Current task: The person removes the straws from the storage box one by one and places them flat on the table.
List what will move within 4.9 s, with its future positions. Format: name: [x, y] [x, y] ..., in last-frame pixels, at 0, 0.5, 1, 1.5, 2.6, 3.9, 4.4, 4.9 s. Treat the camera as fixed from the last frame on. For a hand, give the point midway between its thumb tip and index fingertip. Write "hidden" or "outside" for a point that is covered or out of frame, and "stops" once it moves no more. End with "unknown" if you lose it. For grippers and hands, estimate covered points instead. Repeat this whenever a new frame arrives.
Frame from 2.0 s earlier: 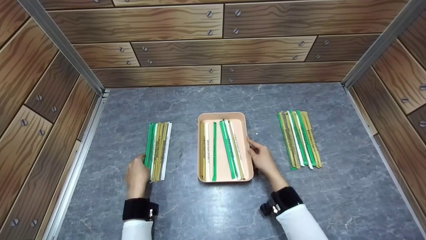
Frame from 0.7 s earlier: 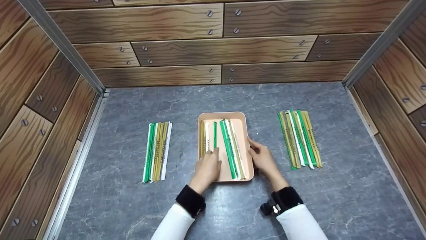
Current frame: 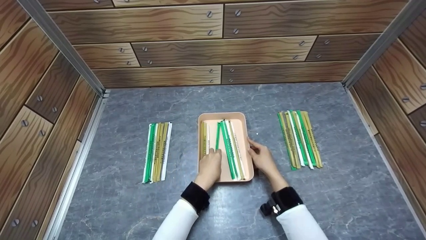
green wrapped straw: [216, 151] [218, 150] [216, 149] [206, 139] [152, 139] [157, 151] stops
left hand: [224, 160] [224, 159] [221, 158] [208, 150] [157, 152] [178, 155] [219, 157] [222, 158]

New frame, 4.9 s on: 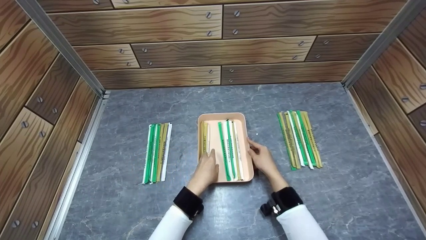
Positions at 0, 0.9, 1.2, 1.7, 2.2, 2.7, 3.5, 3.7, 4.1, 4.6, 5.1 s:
white wrapped straw: [208, 151] [212, 151] [214, 151] [214, 151] [213, 143] [175, 139] [160, 151] stops
left hand: [222, 158] [222, 161] [222, 163] [220, 167] [214, 157] [182, 155] [167, 158] [168, 157] [194, 155] [229, 162] [233, 163]

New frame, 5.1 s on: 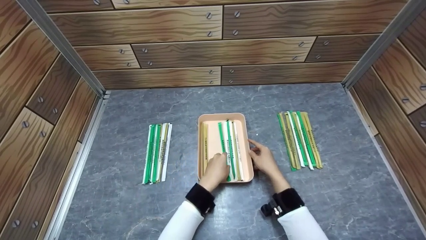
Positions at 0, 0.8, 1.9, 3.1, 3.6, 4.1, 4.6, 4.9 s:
green wrapped straw: [224, 151] [222, 151] [199, 139] [153, 149] [154, 151] stops
left hand: [233, 164] [229, 165] [204, 154] [157, 160] [164, 157] [213, 157] [236, 164] [244, 168]

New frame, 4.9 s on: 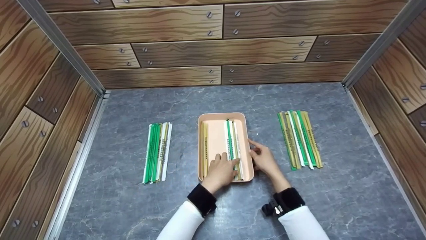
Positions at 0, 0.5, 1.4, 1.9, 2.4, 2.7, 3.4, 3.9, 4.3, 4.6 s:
green wrapped straw: [231, 149] [225, 147] [217, 132] [199, 125] [171, 132] [160, 137] [158, 150] stops
white wrapped straw: [228, 150] [222, 149] [217, 151] stops
left hand: [244, 167] [229, 164] [220, 153] [197, 148] [171, 157] [164, 162] [163, 167] [165, 166] [189, 158] [215, 157]

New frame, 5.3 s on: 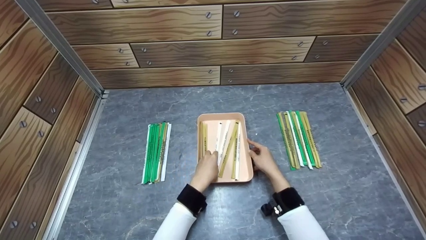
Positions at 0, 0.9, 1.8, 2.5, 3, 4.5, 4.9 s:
white wrapped straw: [217, 151] [216, 150] [175, 144] [169, 151] stops
mustard wrapped straw: [201, 150] [201, 150] [201, 150] [201, 150] [201, 150] [201, 150] [210, 150]
left hand: [222, 163] [220, 167] [184, 156] [176, 161] [175, 161] [223, 159] [221, 161]

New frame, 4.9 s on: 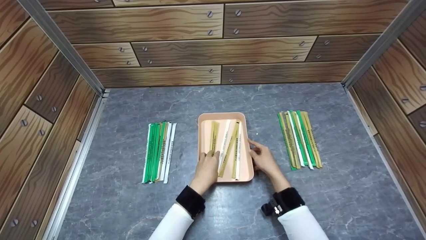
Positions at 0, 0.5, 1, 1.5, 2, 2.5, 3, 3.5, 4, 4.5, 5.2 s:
mustard wrapped straw: [211, 149] [211, 150] [210, 150] [214, 148] [180, 136] [160, 147] [162, 152] stops
left hand: [222, 161] [219, 163] [217, 163] [218, 159] [187, 149] [166, 152] [170, 155] [191, 154] [221, 162] [220, 167] [222, 166]

